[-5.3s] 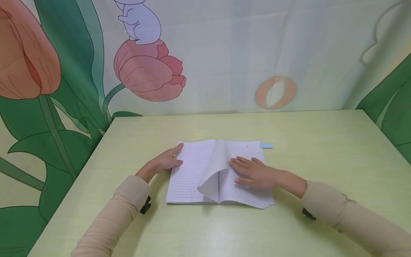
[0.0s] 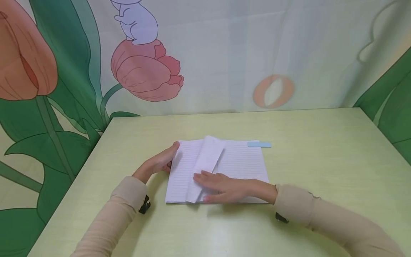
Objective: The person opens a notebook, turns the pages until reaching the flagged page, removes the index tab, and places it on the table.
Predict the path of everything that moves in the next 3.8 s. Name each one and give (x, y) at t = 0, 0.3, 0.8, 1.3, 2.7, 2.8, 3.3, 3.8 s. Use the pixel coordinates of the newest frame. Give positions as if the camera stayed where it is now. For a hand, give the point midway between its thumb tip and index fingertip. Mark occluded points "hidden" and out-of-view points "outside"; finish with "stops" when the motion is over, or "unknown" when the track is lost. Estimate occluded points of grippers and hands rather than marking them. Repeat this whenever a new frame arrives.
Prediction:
right hand: (200, 183) (190, 211) (200, 199) (235, 169) (261, 139) (261, 138) (261, 134) unknown

